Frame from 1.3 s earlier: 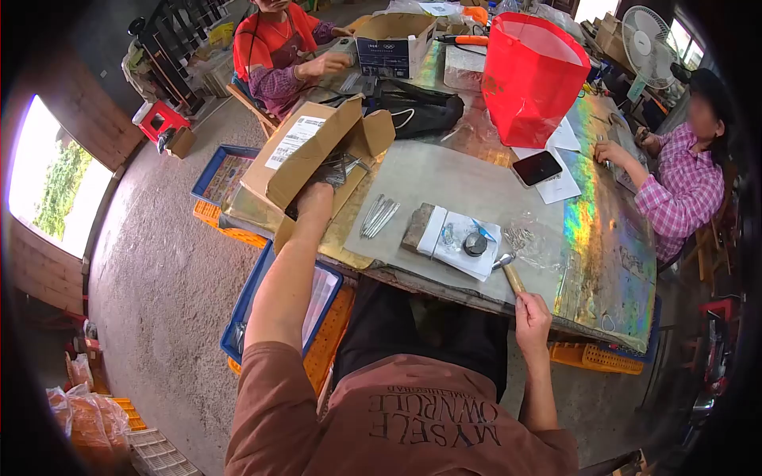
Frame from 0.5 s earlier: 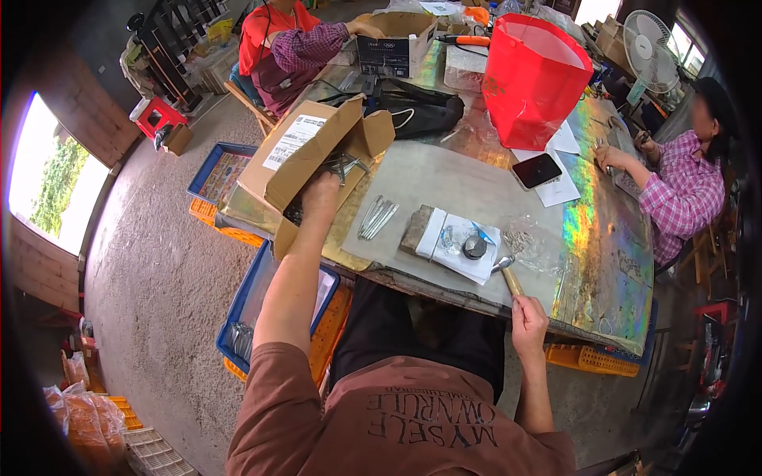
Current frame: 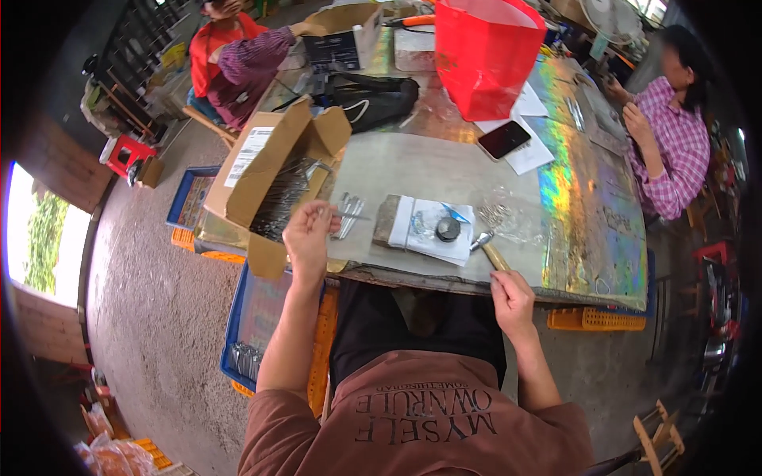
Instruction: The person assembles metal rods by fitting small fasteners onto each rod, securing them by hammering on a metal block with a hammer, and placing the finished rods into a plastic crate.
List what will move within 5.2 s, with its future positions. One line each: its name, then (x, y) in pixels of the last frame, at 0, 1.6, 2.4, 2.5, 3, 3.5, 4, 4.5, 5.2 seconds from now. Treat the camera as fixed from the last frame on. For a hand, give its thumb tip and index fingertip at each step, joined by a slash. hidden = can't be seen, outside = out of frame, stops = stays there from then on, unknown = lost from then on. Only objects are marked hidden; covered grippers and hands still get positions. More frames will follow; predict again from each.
slim silver metal rod: (345, 215) (420, 279) (424, 282) (424, 282) (422, 275) (432, 262) (431, 266) (431, 265) (423, 215)
left hand: (327, 207)/(327, 202) (430, 282)/(434, 280) unknown
right hand: (497, 280)/(497, 274) (506, 223)/(504, 220) (511, 229)/(509, 226) (511, 229)/(509, 226) (514, 232)/(515, 229) (462, 282)/(466, 275) (459, 285)/(464, 278) (468, 275)/(469, 268) (505, 279)/(513, 270)

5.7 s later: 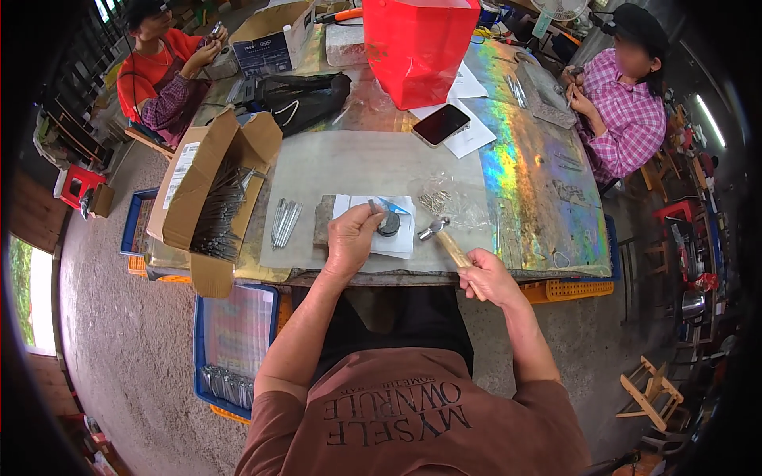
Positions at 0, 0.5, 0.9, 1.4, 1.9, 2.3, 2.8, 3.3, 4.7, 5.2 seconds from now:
wooden-handled ball-peen hammer: (452, 250) (435, 218) (432, 212) (443, 204) (448, 248) (444, 246) stops
slim silver metal rod: (376, 213) (385, 215) (387, 218) (388, 217) (385, 215) (307, 207) (280, 216) hidden hidden hidden
left hand: (379, 214)/(378, 211) (386, 217)/(384, 212) (390, 216)/(386, 214) (390, 221)/(389, 216) (386, 217)/(383, 213) (314, 219)/(313, 217) (281, 226)/(273, 228) (246, 219)/(242, 212) (236, 217)/(238, 207) (260, 253)/(254, 242)
right hand: (460, 270)/(462, 271) (458, 250)/(456, 207) (463, 245)/(455, 199) (465, 244)/(457, 202) (460, 269)/(451, 248) (455, 266)/(453, 253) (459, 264)/(462, 248) (461, 260)/(461, 247) (455, 265)/(452, 255) (447, 267)/(445, 256)

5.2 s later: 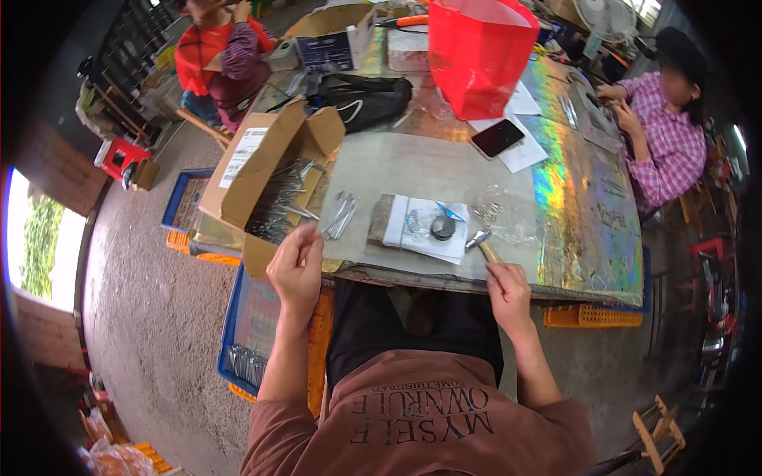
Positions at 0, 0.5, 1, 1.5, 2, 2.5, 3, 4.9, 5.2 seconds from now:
slim silver metal rod: (327, 227) (431, 283) (444, 311) (435, 304) (428, 298) (426, 300) (421, 274) (418, 212) (420, 213)
left hand: (316, 240)/(312, 229) (404, 288)/(404, 270) (438, 317)/(444, 317) (435, 316)/(438, 314) (432, 308)/(433, 309) (432, 308)/(434, 307) (429, 286)/(432, 281) (426, 210)/(428, 211) (428, 212)/(430, 213)
right hand: (492, 275)/(492, 264) (460, 278)/(458, 277) (484, 263)/(485, 260) (496, 217)/(496, 216) (502, 214)/(504, 216) (494, 215)/(499, 217) (494, 238)/(491, 232) (498, 278)/(506, 271) (499, 287)/(501, 282)

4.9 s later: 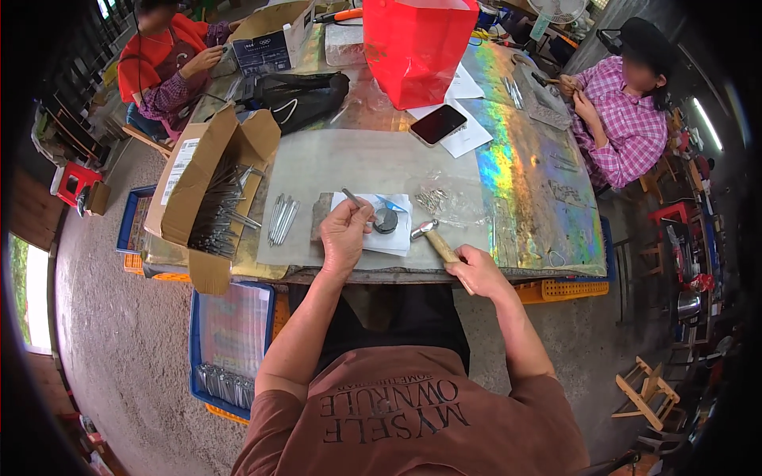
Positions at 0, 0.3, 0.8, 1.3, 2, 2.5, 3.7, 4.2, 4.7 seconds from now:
wooden-handled ball-peen hammer: (442, 248) (449, 253) (446, 216) (418, 208) (439, 200) (448, 249) stops
slim silver metal rod: (361, 207) (363, 208) (381, 211) (387, 210) (388, 211) (354, 204) (280, 212) hidden hidden
left hand: (368, 205)/(371, 205) (371, 206)/(373, 207) (383, 213)/(381, 208) (388, 216)/(386, 211) (386, 216)/(383, 211) (366, 207)/(368, 206) (280, 219)/(274, 221) (249, 219)/(250, 215) (243, 221)/(247, 215)
right hand: (452, 266)/(459, 258) (454, 275)/(455, 269) (459, 255)/(459, 218) (445, 240)/(432, 200) (461, 241)/(463, 194) (461, 264)/(453, 246) (462, 253)/(461, 244) (461, 252)/(460, 245) unknown

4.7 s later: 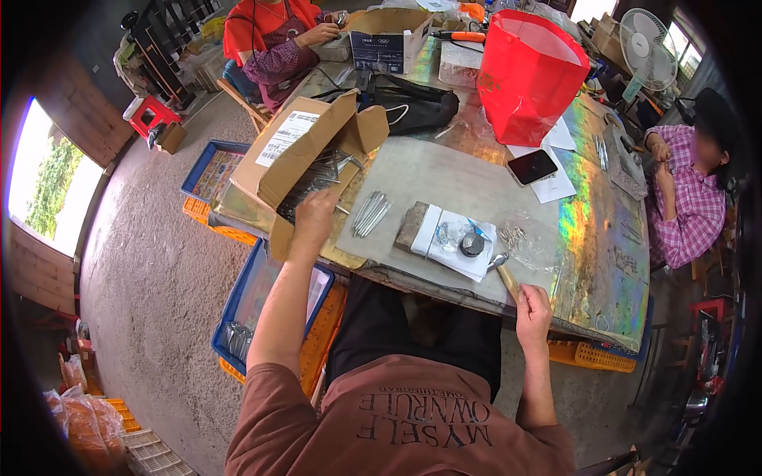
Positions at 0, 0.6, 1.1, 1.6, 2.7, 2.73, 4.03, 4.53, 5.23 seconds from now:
slim silver metal rod: hidden (435, 270) (447, 290) (439, 285) (457, 288) (456, 289) (442, 285) (442, 234) (459, 229)
left hand: (331, 203)/(336, 199) (431, 259)/(434, 257) (455, 296)/(458, 297) (450, 291)/(451, 293) (464, 301)/(465, 305) (463, 302)/(464, 305) (452, 289)/(454, 285) (453, 240)/(456, 240) (463, 231)/(464, 232)

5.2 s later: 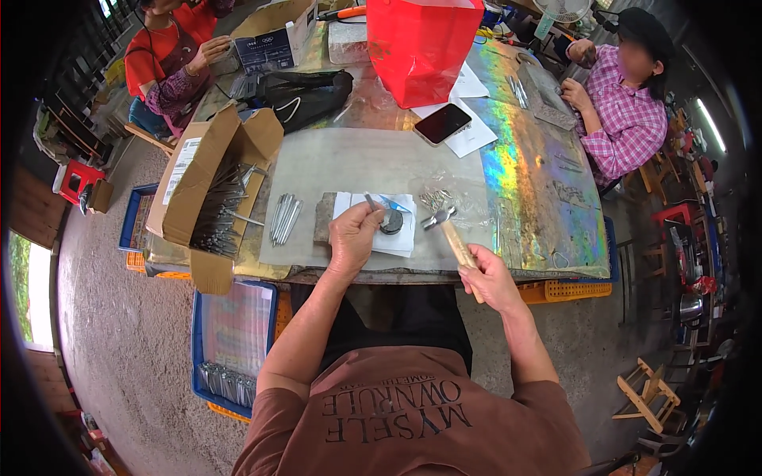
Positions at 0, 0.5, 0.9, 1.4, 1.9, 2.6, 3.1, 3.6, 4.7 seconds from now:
wooden-handled ball-peen hammer: (456, 243) (451, 192) (447, 183) (455, 213) (453, 251) (446, 247) (447, 248) (446, 248) (453, 253)
slim silver metal rod: (375, 209) (388, 211) (391, 212) (394, 211) (356, 211) (283, 213) hidden hidden hidden
slim silver metal rod: (246, 218) (246, 218) (246, 218) (246, 218) (246, 218) (246, 218) (251, 222) hidden (399, 275)
left hand: (379, 211)/(381, 212) (389, 215)/(388, 209) (391, 218)/(389, 213) (395, 218)/(391, 213) (361, 220)/(358, 216) (293, 225)/(287, 226) (259, 224)/(258, 218) (290, 233)/(297, 225) (393, 274)/(392, 264)
right hand: (461, 267)/(459, 252) (482, 237)/(481, 190) (488, 235)/(482, 184) (475, 253)/(474, 213) (470, 264)/(458, 250) (463, 261)/(467, 249) (473, 254)/(474, 244) (469, 253)/(466, 247) (420, 285)/(416, 289)

